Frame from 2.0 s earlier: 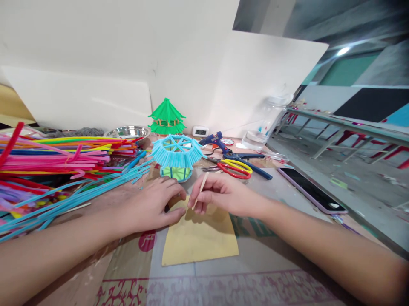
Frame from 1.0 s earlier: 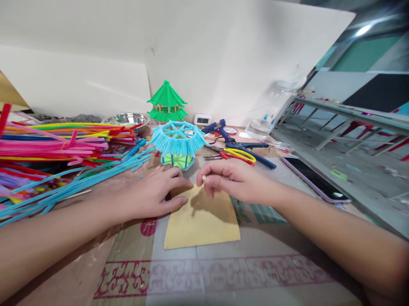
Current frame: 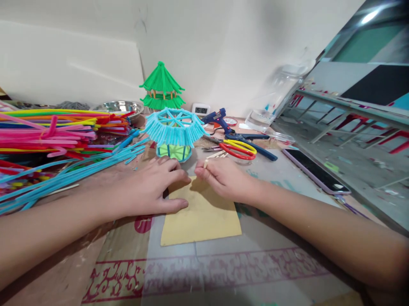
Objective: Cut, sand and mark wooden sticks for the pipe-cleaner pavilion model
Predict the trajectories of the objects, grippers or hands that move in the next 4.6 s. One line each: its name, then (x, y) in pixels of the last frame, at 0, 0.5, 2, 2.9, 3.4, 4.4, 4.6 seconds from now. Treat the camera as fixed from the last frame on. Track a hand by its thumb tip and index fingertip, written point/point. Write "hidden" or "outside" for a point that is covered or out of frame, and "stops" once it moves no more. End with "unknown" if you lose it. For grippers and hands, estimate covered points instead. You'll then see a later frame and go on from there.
left hand: (187, 202)/(185, 184) (187, 203)/(185, 184) (194, 184)/(195, 187) (191, 180)/(189, 191) (190, 182)/(188, 193) (185, 182)/(191, 191) (191, 184)/(192, 192)
right hand: (195, 171)/(201, 181) (196, 167)/(203, 177) (205, 160)/(204, 164) (201, 158)/(200, 167) stops

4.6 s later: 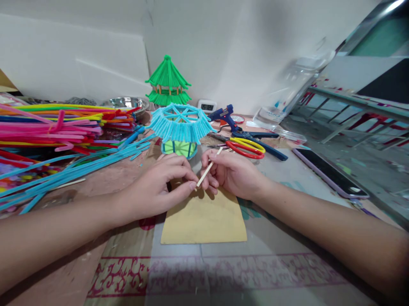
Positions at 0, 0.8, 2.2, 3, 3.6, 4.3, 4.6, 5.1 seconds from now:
short wooden stick: (210, 167) (209, 167) (209, 168) (210, 168) (209, 168) (216, 161) (249, 115) hidden
left hand: (197, 183)/(198, 191) (196, 183)/(197, 191) (194, 182)/(196, 190) (196, 183)/(195, 194) (196, 183)/(196, 193) (196, 199)/(198, 189) stops
right hand: (208, 156)/(206, 166) (207, 157)/(205, 167) (207, 158)/(205, 166) (207, 158)/(204, 166) (208, 159)/(205, 166) (214, 146)/(214, 160) (237, 119)/(240, 138) (226, 148)/(218, 136)

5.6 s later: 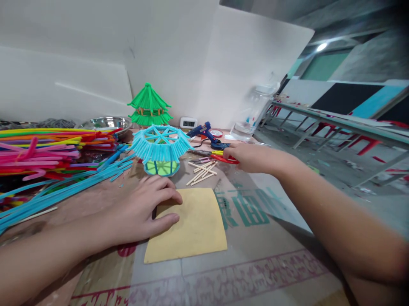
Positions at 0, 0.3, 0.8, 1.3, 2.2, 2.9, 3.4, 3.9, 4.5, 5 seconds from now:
bunch of short wooden sticks: (202, 173) (202, 173) (202, 173) (199, 177) (201, 162) (179, 185) (180, 182) (179, 176) (177, 174) (176, 173)
left hand: (177, 215)/(180, 205) (176, 215)/(179, 205) (176, 215)/(179, 205) (177, 215)/(179, 206) (178, 210)/(179, 204) (179, 205)/(176, 205) (178, 203)/(175, 204) (177, 196)/(172, 204) (173, 192)/(173, 198) (174, 191)/(171, 201)
right hand: (236, 163)/(230, 160) (231, 158)/(225, 158) (214, 178)/(204, 164) (203, 183)/(202, 177) (197, 161)/(202, 167) (177, 183)/(180, 194) (177, 183)/(180, 194) (194, 167)/(196, 171) (210, 181)/(210, 183) (195, 174)/(202, 178)

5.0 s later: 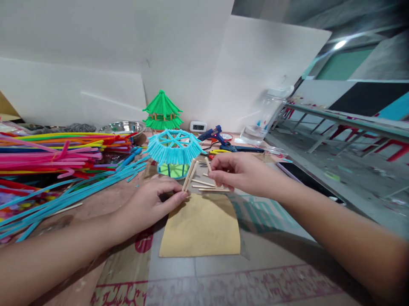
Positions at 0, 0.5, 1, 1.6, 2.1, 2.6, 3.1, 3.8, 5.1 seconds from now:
bunch of short wooden sticks: (190, 176) (192, 180) (191, 180) (195, 187) (189, 182) (187, 181) stops
left hand: (187, 193)/(184, 202) (188, 197)/(185, 209) (188, 196)/(181, 211) (192, 205)/(192, 211) (189, 196)/(187, 206) stops
right hand: (208, 177)/(214, 181) (192, 182)/(194, 188) (191, 181)/(192, 188) (185, 192)/(185, 199) (223, 169)/(220, 171) (218, 179)/(218, 178) (200, 180)/(196, 177) (193, 194)/(194, 198) (199, 176)/(195, 182)

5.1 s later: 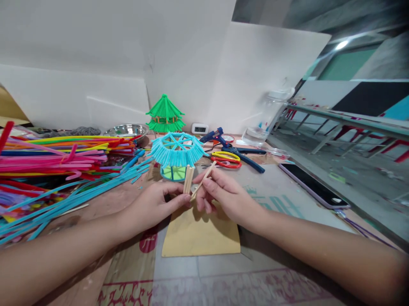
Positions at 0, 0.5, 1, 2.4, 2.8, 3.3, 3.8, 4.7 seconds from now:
right hand: (201, 177)/(197, 184) (209, 171)/(212, 174) (212, 183)/(211, 184) (217, 157)/(216, 165) (202, 173)/(204, 182) (193, 187)/(190, 193) (198, 178)/(196, 182) (208, 186)/(209, 186)

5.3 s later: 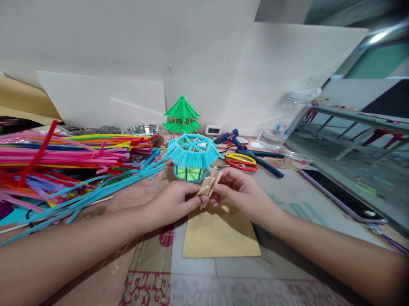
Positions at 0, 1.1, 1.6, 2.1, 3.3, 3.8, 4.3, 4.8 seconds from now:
yellow sandpaper sheet: (220, 229) (220, 229) (220, 229) (220, 229) (221, 239) (221, 237) (214, 233) (214, 233)
short wooden stick: hidden hidden (215, 190) (226, 181) (221, 195) (222, 191) (233, 173) (214, 190)
left hand: (207, 198)/(208, 208) (214, 201)/(213, 216) (212, 194)/(209, 208) (212, 199)/(211, 213) (214, 201)/(208, 215) (214, 201)/(208, 214) (209, 196)/(199, 210) (209, 193)/(205, 208)
right hand: (211, 185)/(215, 187) (214, 183)/(215, 183) (220, 189)/(219, 191) (216, 179)/(223, 186) (217, 193)/(224, 198) (217, 191)/(223, 197) (229, 164)/(234, 174) (210, 187)/(212, 189)

